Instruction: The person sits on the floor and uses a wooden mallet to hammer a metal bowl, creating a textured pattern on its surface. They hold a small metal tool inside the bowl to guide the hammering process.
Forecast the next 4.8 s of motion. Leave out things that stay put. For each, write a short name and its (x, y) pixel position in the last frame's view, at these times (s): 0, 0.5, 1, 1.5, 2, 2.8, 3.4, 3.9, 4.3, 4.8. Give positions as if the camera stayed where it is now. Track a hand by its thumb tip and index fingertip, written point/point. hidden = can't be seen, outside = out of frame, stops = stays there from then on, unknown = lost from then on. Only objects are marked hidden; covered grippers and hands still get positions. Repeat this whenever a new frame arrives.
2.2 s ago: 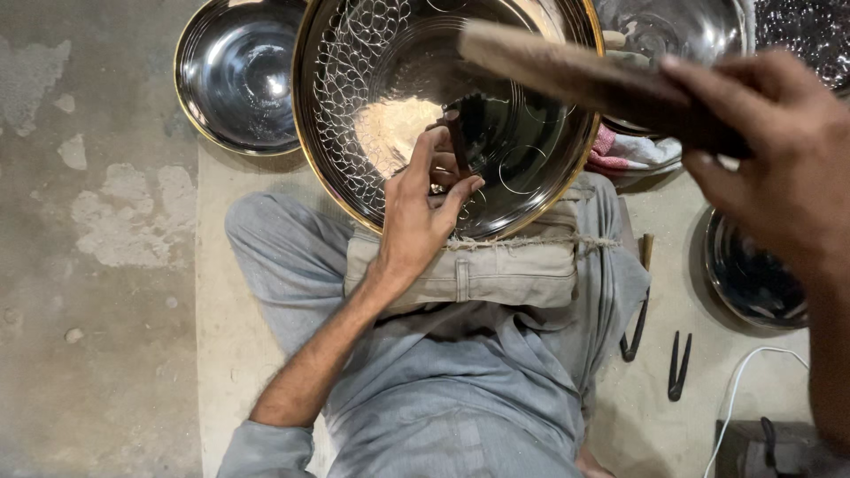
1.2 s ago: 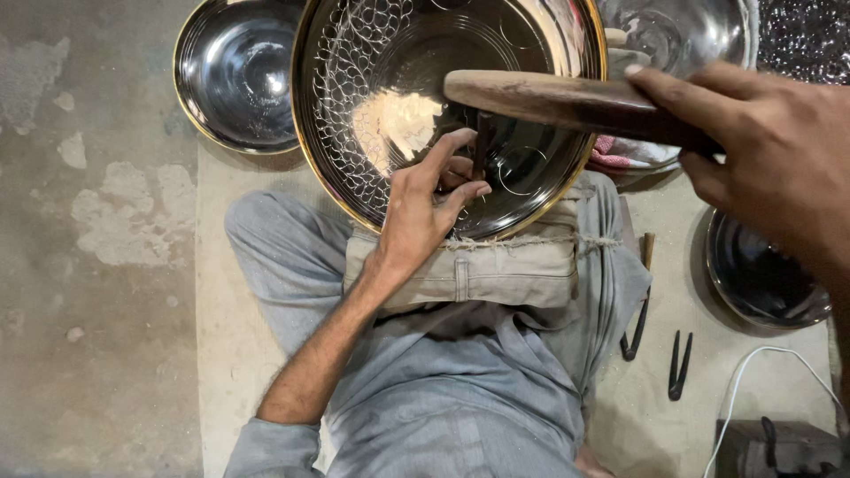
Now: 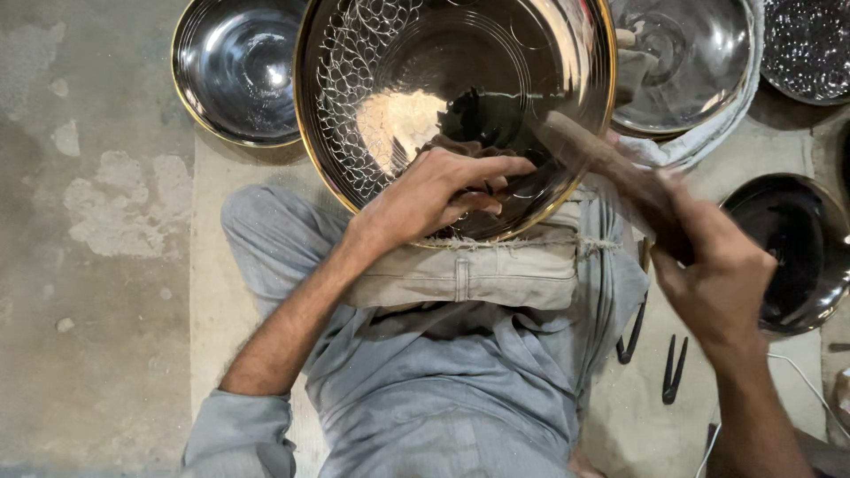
flat wooden mallet: (627, 186) (755, 223) (681, 109) (528, 88) (510, 42) (566, 66) (685, 74) (723, 177) (629, 172) (634, 100)
small dark metal punch: (523, 181) (477, 114) (435, 129) (433, 137) (437, 133) (465, 124) (498, 129) (525, 168) (511, 144) (485, 122)
left hand: (498, 210)/(532, 160) (471, 156)/(470, 96) (464, 155)/(429, 107) (462, 154)/(426, 116) (464, 157)/(429, 108) (475, 161)/(459, 110) (485, 166)/(496, 110) (492, 185)/(541, 147) (480, 173)/(521, 130) (478, 161)/(491, 108)
right hand: (661, 231)/(682, 177) (647, 269)/(697, 230) (661, 221)/(694, 174) (632, 127)/(597, 44) (609, 90)/outside (676, 91)/(621, 22) (660, 151)/(680, 73) (638, 214)/(670, 185) (636, 221)/(659, 180) (655, 176)/(683, 95)

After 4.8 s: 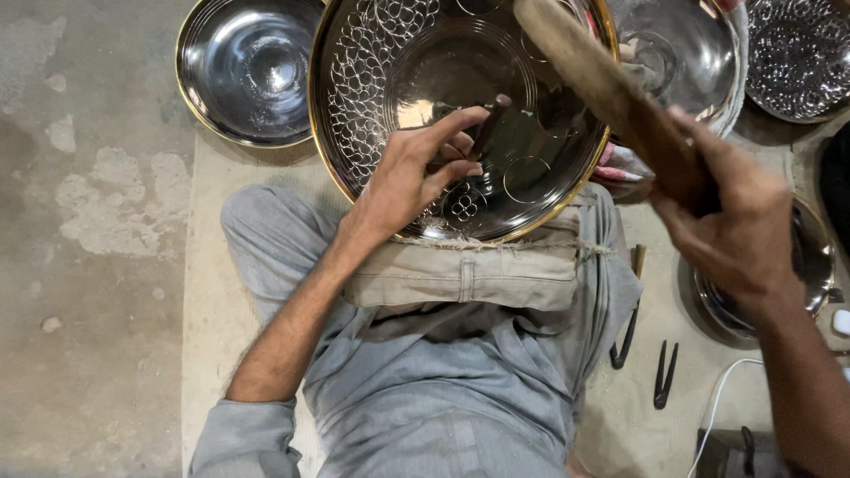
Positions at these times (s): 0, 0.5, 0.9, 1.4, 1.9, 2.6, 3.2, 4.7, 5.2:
flat wooden mallet: (630, 112) (582, 89) (571, 60) (550, 53) (561, 61) (706, 109) (601, 187) (575, 123) (562, 104)
small dark metal punch: (487, 129) (485, 135) (469, 129) (448, 137) (462, 141) (507, 160) (514, 184) (492, 149) (474, 141)
left hand: (479, 167)/(493, 115) (478, 165)/(484, 109) (472, 167)/(461, 113) (469, 169)/(442, 123) (471, 173)/(453, 119) (485, 192)/(511, 136) (490, 183)/(532, 166) (479, 182)/(496, 123) (466, 175)/(466, 120)
right hand: (649, 185)/(676, 108) (678, 139)/(648, 65) (639, 122)/(615, 34) (611, 98)/(609, 29) (631, 112)/(607, 33) (642, 193)/(669, 152) (625, 237)/(639, 211) (638, 178)/(628, 115) (646, 153)/(620, 87)

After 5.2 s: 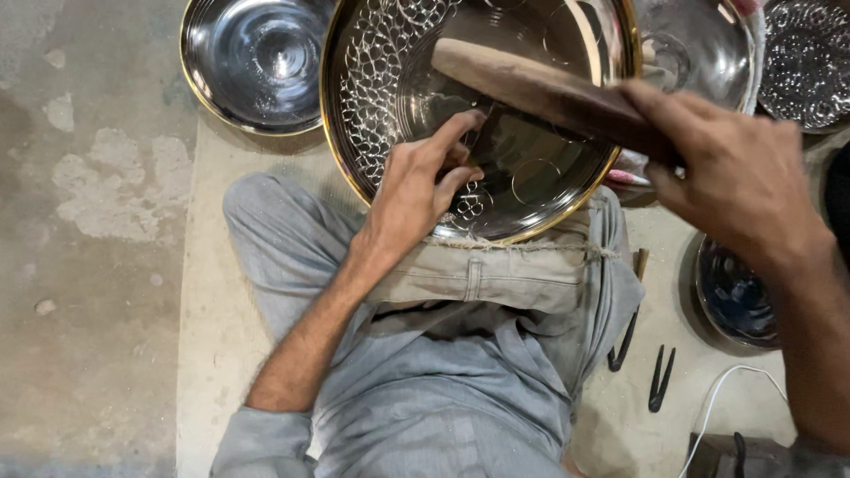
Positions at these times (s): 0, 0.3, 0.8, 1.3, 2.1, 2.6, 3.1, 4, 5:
flat wooden mallet: (574, 104) (546, 87) (546, 82) (569, 105) (670, 264) (640, 176) (608, 158) (696, 94) (537, 36)
small dark metal punch: (483, 138) (461, 136) (445, 142) (485, 144) (525, 198) (502, 140) (504, 149) (503, 145) (441, 142)
left hand: (474, 172)/(477, 116) (465, 169)/(450, 114) (467, 171)/(439, 122) (475, 178)/(479, 120) (482, 205)/(530, 179) (485, 178)/(504, 120) (487, 183)/(513, 128) (485, 178)/(501, 120) (464, 174)/(435, 125)
right hand: (656, 157)/(635, 89) (641, 133)/(615, 62) (606, 113)/(572, 53) (658, 153)/(633, 90) (638, 258)/(675, 238) (637, 247)/(670, 196) (649, 234)/(658, 163) (640, 166)/(681, 100) (597, 88)/(565, 10)

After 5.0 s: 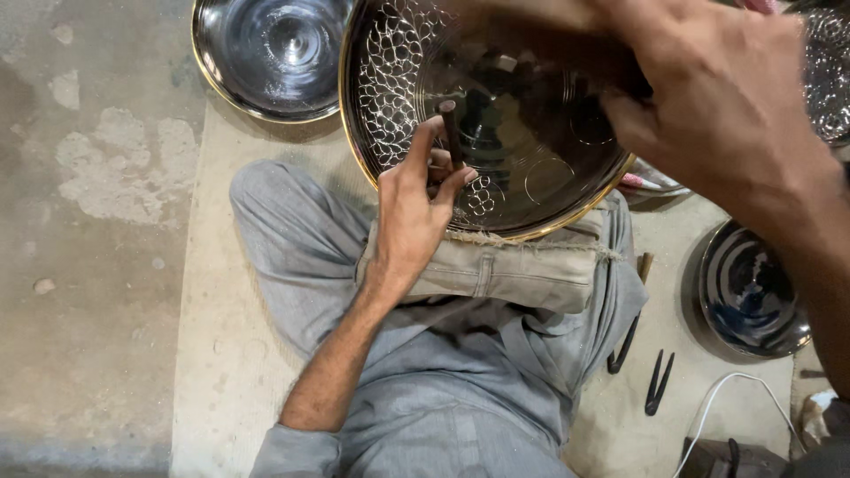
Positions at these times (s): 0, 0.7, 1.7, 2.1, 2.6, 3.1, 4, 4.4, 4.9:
flat wooden mallet: (558, 33) (543, 79) (599, 140) (619, 220) (606, 246) (666, 138) (568, 102) (551, 41) (506, 41)
small dark metal punch: (453, 137) (447, 142) (510, 153) (530, 184) (523, 211) (487, 139) (468, 140) (441, 143) (418, 160)
left hand: (474, 170)/(448, 119) (472, 173)/(436, 121) (487, 188)/(507, 135) (488, 201)/(535, 165) (478, 206)/(525, 194) (477, 180)/(485, 121) (465, 175)/(460, 119) (462, 177)/(434, 128) (452, 180)/(413, 141)
right hand: (615, 88)/(588, 7) (607, 94)/(550, 37) (647, 198)/(658, 141) (627, 259)/(637, 221) (637, 253)/(644, 246) (648, 233)/(695, 164) (643, 156)/(615, 82) (629, 106)/(594, 22) (630, 107)/(580, 26)

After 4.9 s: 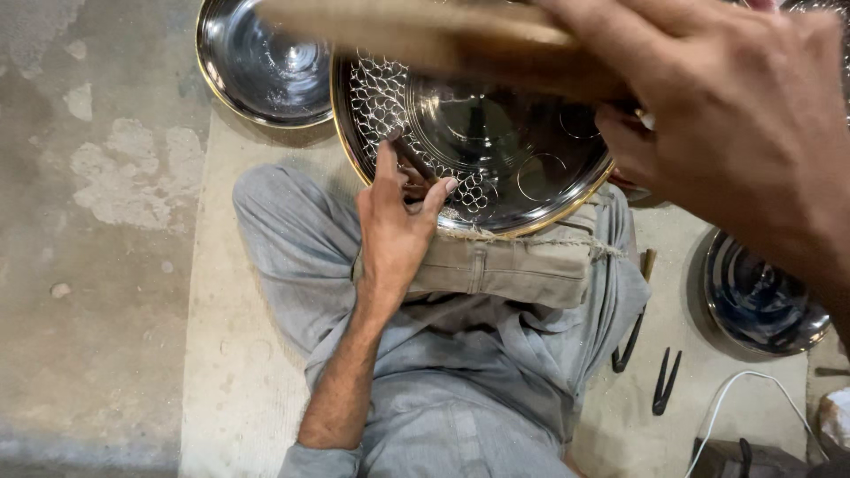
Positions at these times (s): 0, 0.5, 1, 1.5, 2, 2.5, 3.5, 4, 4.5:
flat wooden mallet: (491, 40) (614, 121) (642, 235) (669, 277) (638, 183) (571, 72) (618, 98) (668, 168) (655, 218)
small dark metal punch: (414, 161) (500, 153) (525, 205) (524, 212) (445, 146) (443, 147) (482, 150) (507, 175) (520, 183)
left hand: (449, 179)/(409, 142) (486, 195)/(500, 137) (483, 215)/(536, 190) (478, 209)/(531, 191) (464, 181)/(441, 127) (463, 180)/(434, 131) (476, 190)/(480, 131) (486, 207)/(515, 153) (481, 209)/(525, 162)
right hand: (617, 100)/(563, 22) (633, 217)/(661, 164) (602, 274)/(634, 256) (605, 293)/(639, 263) (621, 258)/(656, 209) (641, 142)/(637, 57) (647, 166)/(654, 85) (638, 233)/(667, 171) (618, 289)/(671, 235)

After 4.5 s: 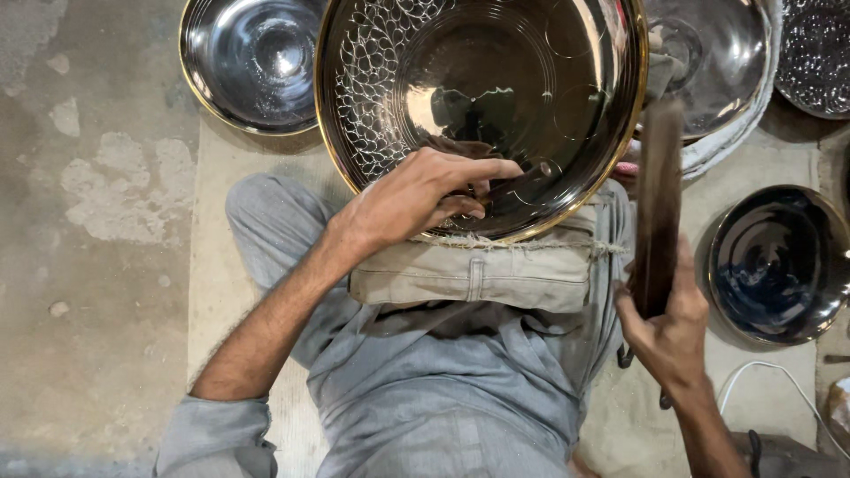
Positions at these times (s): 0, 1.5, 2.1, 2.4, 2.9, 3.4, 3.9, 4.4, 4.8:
flat wooden mallet: (657, 212) (579, 109) (596, 65) (608, 82) (622, 195) (627, 243) (615, 213) (628, 74) (556, 102)
small dark metal punch: (518, 183) (450, 155) (442, 148) (462, 150) (523, 198) (522, 215) (498, 173) (439, 153) (441, 156)
left hand: (479, 211)/(522, 162) (454, 184)/(446, 131) (458, 189)/(431, 131) (471, 190)/(458, 133) (481, 215)/(529, 181) (485, 222)/(531, 196) (478, 205)/(502, 153) (461, 188)/(432, 136) (462, 192)/(432, 135)
right hand: (621, 286)/(674, 230) (656, 132)/(626, 54) (642, 118)/(619, 25) (673, 159)/(674, 84) (617, 256)/(665, 218) (620, 279)/(644, 262) (638, 268)/(652, 224) (677, 150)/(678, 68) (632, 125)/(599, 36)

